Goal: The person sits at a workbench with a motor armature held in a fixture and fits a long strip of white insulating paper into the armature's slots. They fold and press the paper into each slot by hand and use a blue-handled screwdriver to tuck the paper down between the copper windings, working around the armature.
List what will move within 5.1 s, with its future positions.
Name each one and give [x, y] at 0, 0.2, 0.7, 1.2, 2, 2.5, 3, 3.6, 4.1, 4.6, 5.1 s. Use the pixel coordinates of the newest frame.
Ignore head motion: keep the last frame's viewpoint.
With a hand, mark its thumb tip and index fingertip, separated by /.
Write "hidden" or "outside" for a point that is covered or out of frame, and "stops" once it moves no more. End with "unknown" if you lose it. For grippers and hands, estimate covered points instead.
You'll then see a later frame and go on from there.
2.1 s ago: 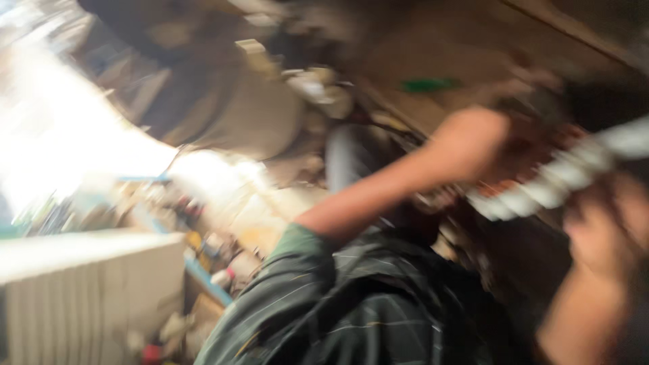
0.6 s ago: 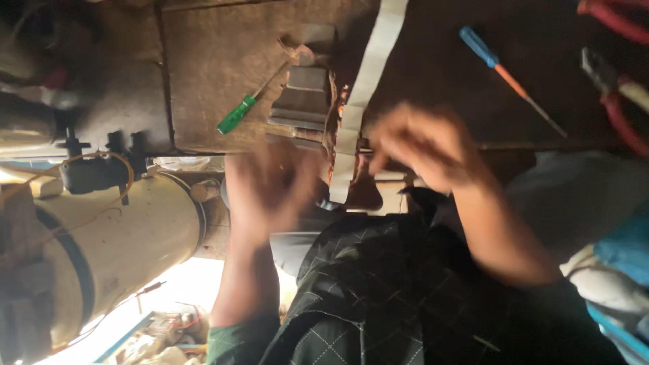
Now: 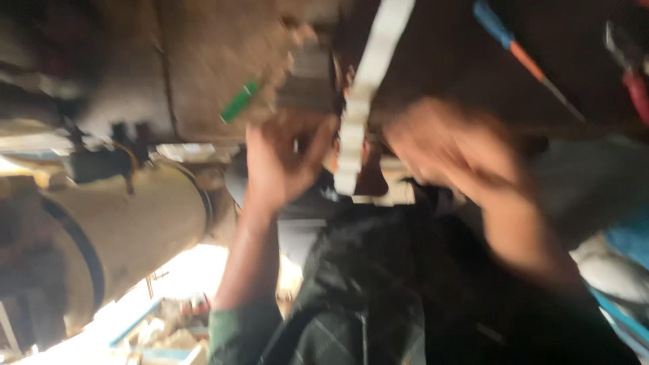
thin copper winding wire: hidden [432, 241] hidden hidden [432, 200] [430, 197] [430, 199] hidden hidden hidden hidden
left hand: [325, 121]/[319, 123] [381, 226]/[368, 225] [349, 204]/[361, 186] [400, 206]/[400, 190] [329, 132]/[330, 130] [324, 139]/[322, 137] [342, 157]/[333, 151] [381, 234]/[367, 229] [385, 213]/[386, 200] [373, 222]/[371, 212] [393, 212]/[389, 201]
right hand: [415, 137]/[403, 133] [453, 189]/[432, 188] [452, 196]/[440, 187] [443, 191]/[431, 192] [455, 203]/[437, 207] [471, 233]/[446, 231] [462, 203]/[439, 212] [477, 197]/[442, 195] [454, 197]/[438, 193] [429, 179]/[416, 179] [447, 168]/[425, 174]

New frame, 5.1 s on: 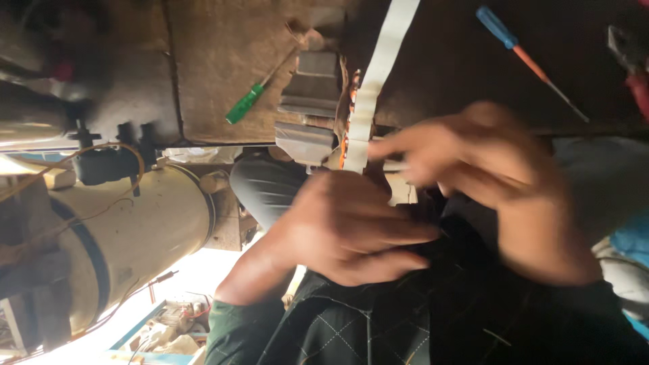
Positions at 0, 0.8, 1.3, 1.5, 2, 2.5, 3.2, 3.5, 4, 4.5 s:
thin copper winding wire: hidden [433, 181] [435, 191] hidden hidden hidden [411, 156] hidden hidden hidden
left hand: [400, 213]/[396, 202] [349, 139]/[345, 137] [341, 142]/[348, 133] [387, 178]/[386, 164] [371, 181]/[372, 178] [367, 145]/[362, 146] [321, 121]/[320, 121] [359, 158]/[361, 152] [351, 166]/[349, 163] [358, 132]/[353, 131]
right hand: [453, 171]/[431, 177] [459, 198]/[436, 200] [450, 165]/[431, 161] [421, 152]/[406, 156] [411, 151]/[400, 148] [407, 144]/[395, 140] [433, 180]/[424, 182] [406, 137]/[399, 138] [409, 140]/[401, 141] [409, 132]/[402, 132]

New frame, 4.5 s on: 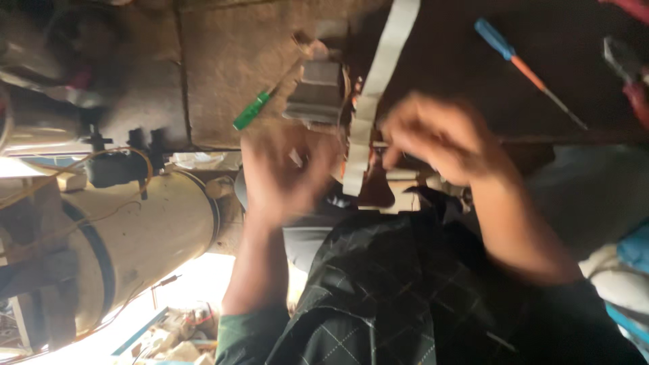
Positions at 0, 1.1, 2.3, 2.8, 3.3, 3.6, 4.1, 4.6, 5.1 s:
thin copper winding wire: hidden hidden hidden hidden hidden hidden [380, 141] [379, 150] [406, 172]
left hand: [361, 143]/[356, 142] [335, 126]/[331, 123] [326, 120]/[327, 123] [334, 125]/[334, 128] [333, 126]/[332, 129] [334, 125]/[333, 127] [332, 117]/[333, 121] [412, 223]/[407, 213] [386, 195]/[385, 187]
right hand: [411, 144]/[404, 144] [422, 159]/[413, 155] [536, 153]/[530, 147] outside outside [573, 52]/[585, 37] [406, 147]/[411, 139] [406, 162]/[412, 154] [433, 177]/[429, 179]

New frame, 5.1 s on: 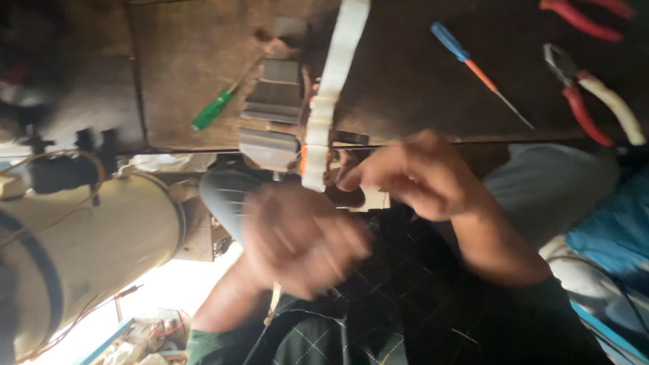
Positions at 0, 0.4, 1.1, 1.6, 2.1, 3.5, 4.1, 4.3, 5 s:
thin copper winding wire: [360, 169] [387, 196] hidden hidden hidden hidden hidden hidden hidden
left hand: [340, 191]/[339, 183] [336, 199]/[333, 193] [303, 143]/[300, 141] [304, 145]/[297, 146] [308, 128]/[303, 126] [321, 182]/[318, 168] [306, 126]/[301, 131] [331, 188]/[327, 182] [328, 181]/[325, 170]
right hand: [386, 173]/[382, 175] [412, 193]/[404, 192] [374, 136]/[368, 138] [371, 127]/[364, 130] [372, 137]/[365, 140] [386, 153]/[375, 142] [369, 128]/[359, 125] [419, 195]/[403, 198] [366, 150]/[358, 150]

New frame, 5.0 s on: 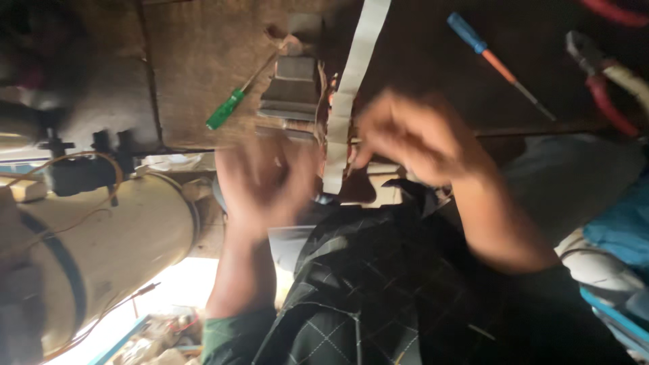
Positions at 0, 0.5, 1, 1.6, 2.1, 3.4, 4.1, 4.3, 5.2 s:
blue-handled screwdriver with orange shaft: [494, 60] [494, 60] [494, 60] [494, 60] [494, 60] [507, 88] [478, 147] [458, 137] hidden
long white insulating paper strip: [348, 86] [348, 86] [348, 86] [348, 86] [348, 86] [332, 113] [340, 99] [343, 88] [346, 121]
left hand: [347, 178]/[344, 167] [335, 135]/[331, 133] [329, 147]/[327, 144] [313, 125]/[309, 123] [307, 126]/[306, 124] [264, 173]/[282, 140] [277, 177]/[301, 142] [282, 172]/[308, 139] [306, 136]/[319, 112]
right hand: [386, 146]/[378, 146] [391, 134]/[382, 134] [389, 143]/[377, 143] [404, 150]/[394, 149] [407, 153]/[395, 149] [512, 111]/[508, 105] [421, 146]/[435, 130] [410, 135]/[416, 124] [410, 119]/[405, 114]

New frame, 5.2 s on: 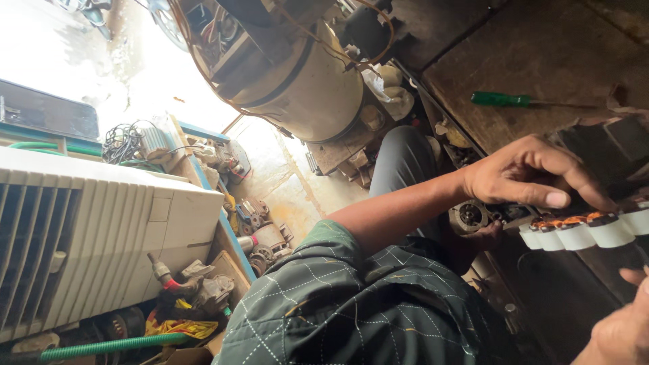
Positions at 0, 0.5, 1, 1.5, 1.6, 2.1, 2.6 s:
copper-wound motor armature: [583, 225] [597, 232] [629, 242] [603, 242] [603, 242] [617, 248] [603, 241]
long white insulating paper strip: [608, 232] [619, 241] outside outside outside outside outside
left hand: [562, 203]/[597, 202] [613, 212]/[630, 193] [616, 229]/[648, 209] [583, 223]/[608, 199] [575, 228]/[597, 204] [567, 248]/[599, 219] [569, 241]/[590, 211]
right hand: [626, 287]/[623, 279] [643, 294]/[623, 285] outside/[648, 291] outside outside outside outside

